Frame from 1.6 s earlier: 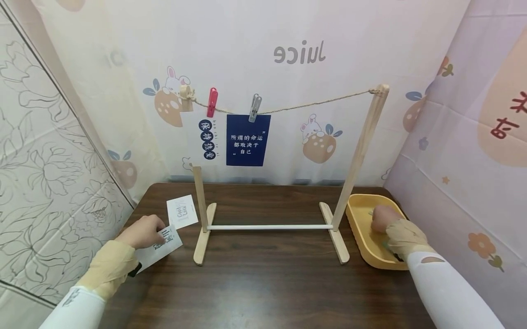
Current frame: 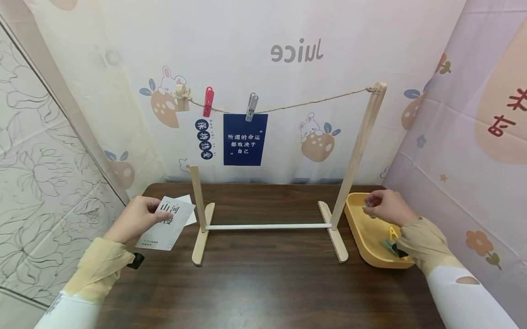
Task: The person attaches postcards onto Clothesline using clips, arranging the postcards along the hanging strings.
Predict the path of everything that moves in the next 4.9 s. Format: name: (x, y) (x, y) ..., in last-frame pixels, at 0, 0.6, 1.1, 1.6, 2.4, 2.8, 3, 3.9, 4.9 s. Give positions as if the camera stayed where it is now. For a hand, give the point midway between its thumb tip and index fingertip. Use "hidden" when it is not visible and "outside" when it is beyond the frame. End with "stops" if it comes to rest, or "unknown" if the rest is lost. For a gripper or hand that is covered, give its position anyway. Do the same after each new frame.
white postcard with large black Chinese characters: (166, 224) (181, 221) (191, 218) (203, 214) (222, 207) (232, 200) (236, 197) (252, 187) (265, 168)
gray clothespin: (368, 207) (365, 202) (361, 199) (358, 198) (347, 195) (340, 190) (338, 188) (335, 183) (335, 175)
left hand: (177, 217) (191, 215) (199, 212) (207, 209) (227, 202) (237, 195) (242, 192) (256, 179) (273, 159)
right hand: (373, 208) (371, 204) (369, 202) (364, 201) (354, 199) (348, 193) (346, 190) (346, 184) (347, 175)

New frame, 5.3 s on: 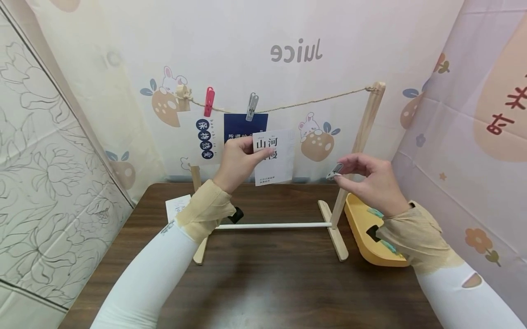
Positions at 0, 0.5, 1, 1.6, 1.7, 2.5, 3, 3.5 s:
white postcard with large black Chinese characters: (273, 157) (280, 152) (288, 145) (292, 139) stops
gray clothespin: (334, 172) (335, 169) (339, 161) (337, 140) (336, 136) (316, 100) (304, 94) (300, 98)
left hand: (280, 147) (287, 142) (296, 136) (300, 130) (300, 128) (296, 125) stops
right hand: (346, 171) (348, 167) (352, 160) (353, 140) (352, 136) (331, 96) (316, 85) (310, 88)

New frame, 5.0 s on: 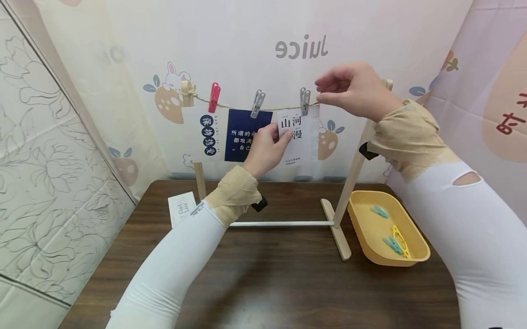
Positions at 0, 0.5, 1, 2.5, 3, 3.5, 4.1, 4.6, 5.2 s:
left hand: (300, 133) (301, 152) (297, 165) (273, 182) (261, 184) (247, 186) (227, 191) (215, 196) (207, 200)
right hand: (325, 91) (333, 99) (339, 122) (352, 161) (361, 172) (373, 179) (382, 185) (382, 190) (383, 196)

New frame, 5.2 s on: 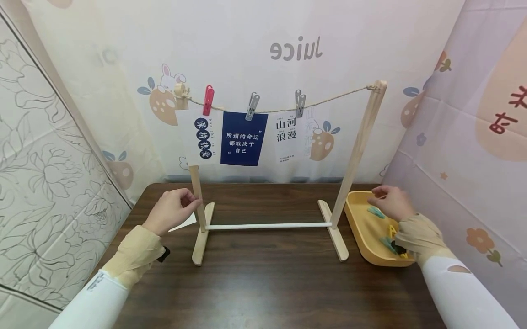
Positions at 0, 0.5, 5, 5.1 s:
white Good Luck postcard: (182, 216) (182, 216) (169, 231) (168, 231)
left hand: (203, 203) (192, 206) (169, 222) (168, 220)

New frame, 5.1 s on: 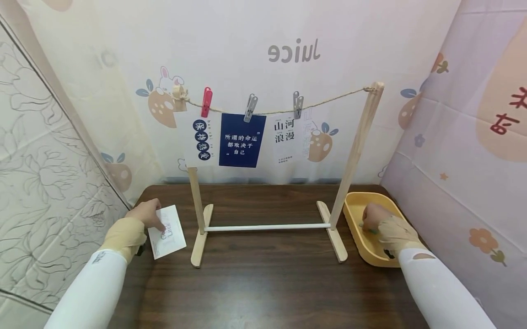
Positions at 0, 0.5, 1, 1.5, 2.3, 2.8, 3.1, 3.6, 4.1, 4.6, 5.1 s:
white Good Luck postcard: (166, 232) (165, 226) (167, 221) (168, 214) (167, 209) (166, 208) (167, 207) (175, 208) (192, 205) (204, 203) (217, 201)
teal clothespin: hidden (365, 219) (363, 210) (365, 204) (368, 198) (366, 194) (365, 193) (362, 193) (359, 192) (357, 193) (355, 195)
left hand: (166, 222) (159, 216) (164, 216) (169, 209) (168, 203) (167, 203) (167, 202) (176, 201) (193, 198) (206, 197) (218, 196)
right hand: (376, 228) (376, 222) (372, 213) (371, 209) (374, 200) (373, 197) (373, 196) (368, 196) (366, 197) stops

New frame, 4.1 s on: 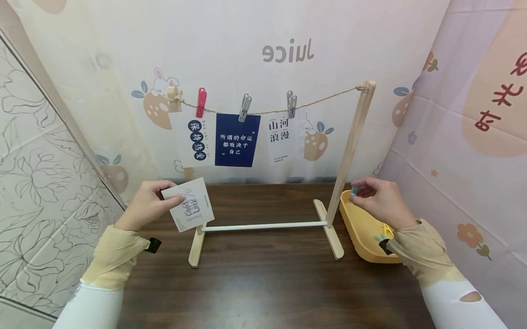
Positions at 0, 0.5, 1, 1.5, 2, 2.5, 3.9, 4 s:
white Good Luck postcard: (189, 205) (200, 203) (213, 201) (226, 198) (236, 194) (247, 194) (272, 173) (275, 171)
left hand: (189, 198) (202, 197) (214, 196) (228, 192) (239, 189) (249, 187) (278, 164) (280, 162)

